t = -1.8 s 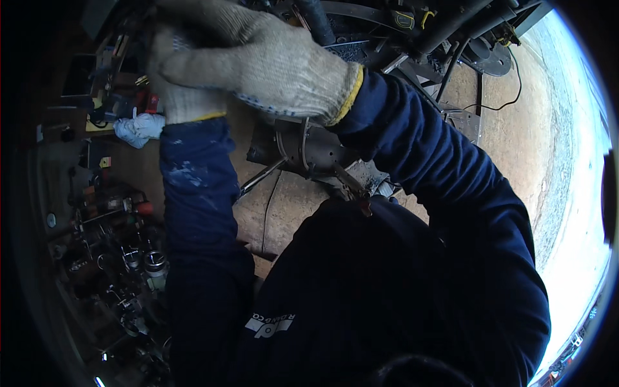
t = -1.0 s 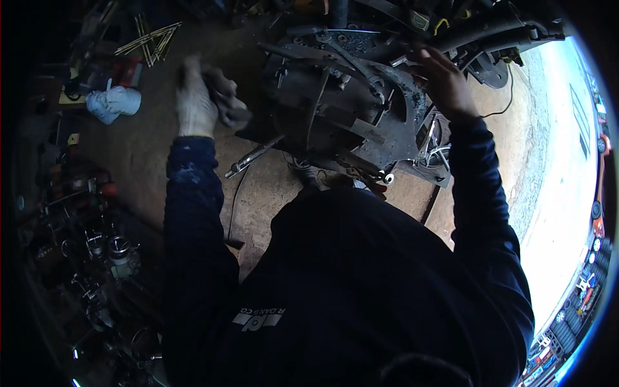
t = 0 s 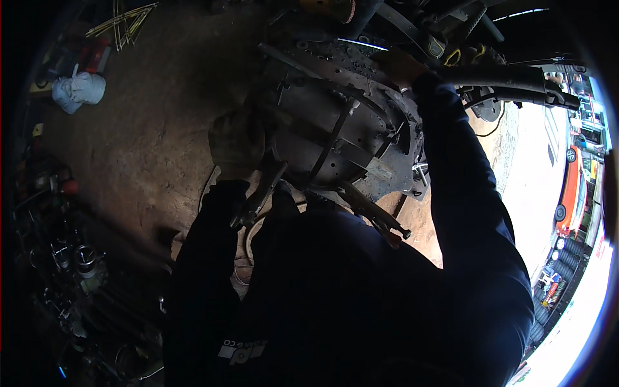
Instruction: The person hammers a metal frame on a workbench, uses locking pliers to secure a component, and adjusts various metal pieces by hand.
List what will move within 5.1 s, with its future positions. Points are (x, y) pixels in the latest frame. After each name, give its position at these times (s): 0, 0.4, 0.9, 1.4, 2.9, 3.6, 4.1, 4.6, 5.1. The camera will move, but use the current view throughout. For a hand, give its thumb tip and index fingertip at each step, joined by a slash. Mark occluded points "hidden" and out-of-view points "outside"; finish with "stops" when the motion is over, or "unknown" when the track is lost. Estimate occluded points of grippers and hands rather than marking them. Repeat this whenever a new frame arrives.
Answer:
right hand: (380, 71)/(374, 64) (375, 83)/(373, 78) (351, 52)/(350, 49) (353, 85)/(348, 76) (317, 110)/(313, 103) (323, 54)/(317, 49) (314, 51)/(307, 50) (330, 47)/(334, 51) (324, 54)/(325, 48)

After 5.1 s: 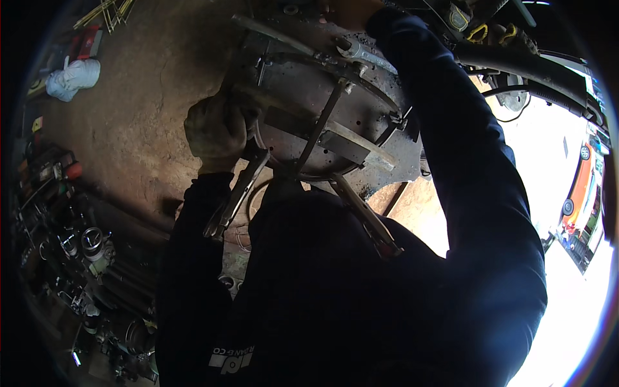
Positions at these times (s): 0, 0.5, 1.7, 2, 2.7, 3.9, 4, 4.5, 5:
small steel washer: hidden hidden (332, 116) (319, 126) (318, 127) (318, 127) (318, 127) hidden hidden
small steel washer: hidden hidden hidden hidden hidden (302, 113) (302, 121) (307, 126) (307, 126)
left hand: (241, 104)/(231, 91) (228, 105)/(225, 94) (229, 103)/(224, 92) (228, 104)/(223, 93) (226, 106)/(222, 95) (227, 104)/(224, 93) (227, 104)/(224, 92) (227, 106)/(222, 93) (226, 109)/(220, 93)
right hand: (321, 19)/(322, 11) (299, 73)/(296, 86) (320, 125)/(320, 117) (316, 116)/(301, 112) (301, 66)/(286, 64) (309, 109)/(291, 105) (310, 121)/(294, 116) (317, 76)/(306, 68) (357, 22)/(357, 19)

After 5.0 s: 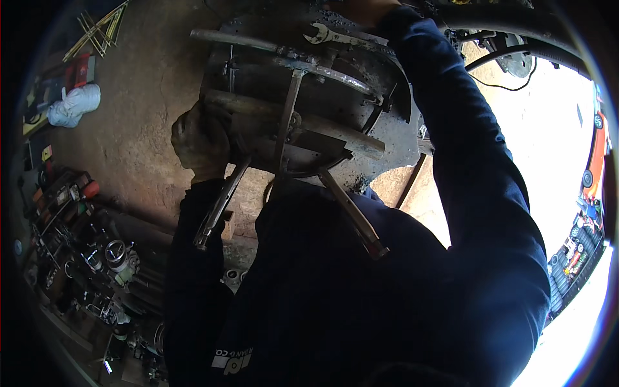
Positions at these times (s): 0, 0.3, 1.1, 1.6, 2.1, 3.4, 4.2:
right hand: (332, 3)/outside outside (298, 125)/(271, 119) (301, 131)/(271, 119) (302, 131)/(279, 121) (301, 134)/(275, 126) (302, 134)/(277, 119)

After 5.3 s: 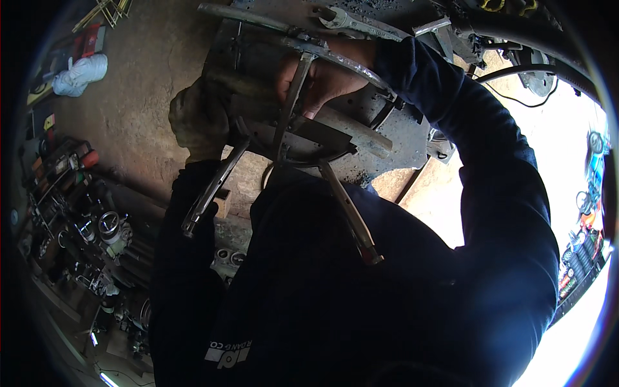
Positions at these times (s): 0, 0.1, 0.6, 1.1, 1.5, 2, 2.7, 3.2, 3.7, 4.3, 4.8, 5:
steel hex nut: (296, 112) (296, 112) (297, 112) (298, 111) (297, 110) (296, 110) (297, 108) (297, 108) (298, 103) (299, 101) stops
right hand: (306, 121)/(282, 108) (306, 122)/(280, 106) (307, 120)/(282, 108) (305, 119)/(283, 109) (306, 119)/(283, 108) (302, 114)/(274, 100) (359, 131)/(335, 101) (313, 114)/(294, 92) (306, 116)/(289, 96) (306, 116)/(290, 94) (309, 119)/(293, 95) (310, 122)/(292, 97)

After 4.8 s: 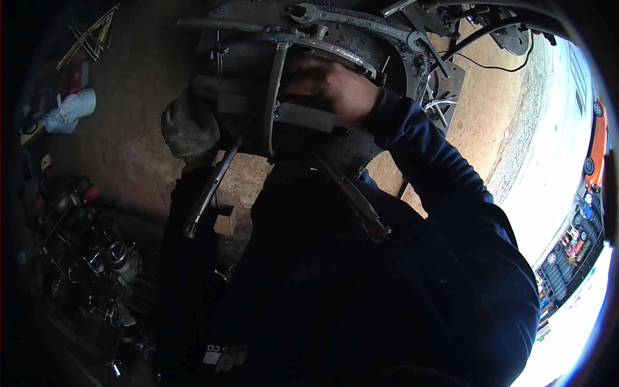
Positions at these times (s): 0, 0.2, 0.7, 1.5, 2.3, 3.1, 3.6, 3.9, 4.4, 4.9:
grey knit work glove with yellow cuff: hidden hidden hidden hidden (210, 114) (210, 104) (175, 116) hidden hidden hidden
left hand: (200, 100)/(196, 90) (199, 99)/(197, 89) (200, 100)/(199, 90) (198, 99)/(197, 87) (203, 99)/(193, 86) (204, 96)/(195, 85) (150, 114)/(153, 104) (194, 90)/(180, 78) (209, 86)/(203, 57) (206, 90)/(200, 60)
right hand: (297, 112)/(278, 91) (298, 114)/(277, 93) (297, 114)/(278, 86) (294, 112)/(276, 91) (300, 111)/(283, 94) (307, 101)/(285, 83) (310, 98)/(285, 80) (329, 87)/(285, 76) (299, 97)/(283, 76) (343, 109)/(332, 81)

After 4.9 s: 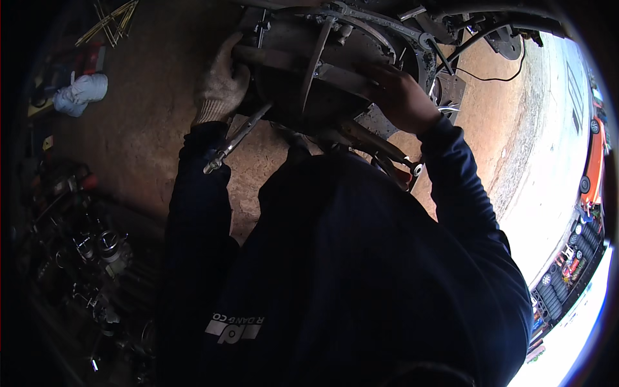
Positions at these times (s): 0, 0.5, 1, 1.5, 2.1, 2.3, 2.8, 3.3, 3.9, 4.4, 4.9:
large steel open-end wrench: (385, 21) (385, 21) (377, 18) outside (374, 7) (347, 20) (312, 22) (329, 34) (335, 23) (306, 29) (293, 33)
left hand: (239, 64)/(238, 37) (232, 63)/(233, 38) (241, 63)/(237, 38) (238, 62)/(235, 39) (228, 64)/(222, 47) (229, 62)/(222, 48) (227, 62)/(223, 48) (225, 68)/(222, 49) (227, 62)/(222, 48) stops
right hand: (365, 90)/(357, 64) (413, 28)/(408, 17) (396, 29)/(396, 27) (419, 17)/(412, 12) (390, 3)/outside (357, 4)/outside (307, 7)/(315, 4) (340, 13)/(341, 11) (347, 8)/(339, 2) (302, 8)/(302, 7) (283, 14)/(286, 10)

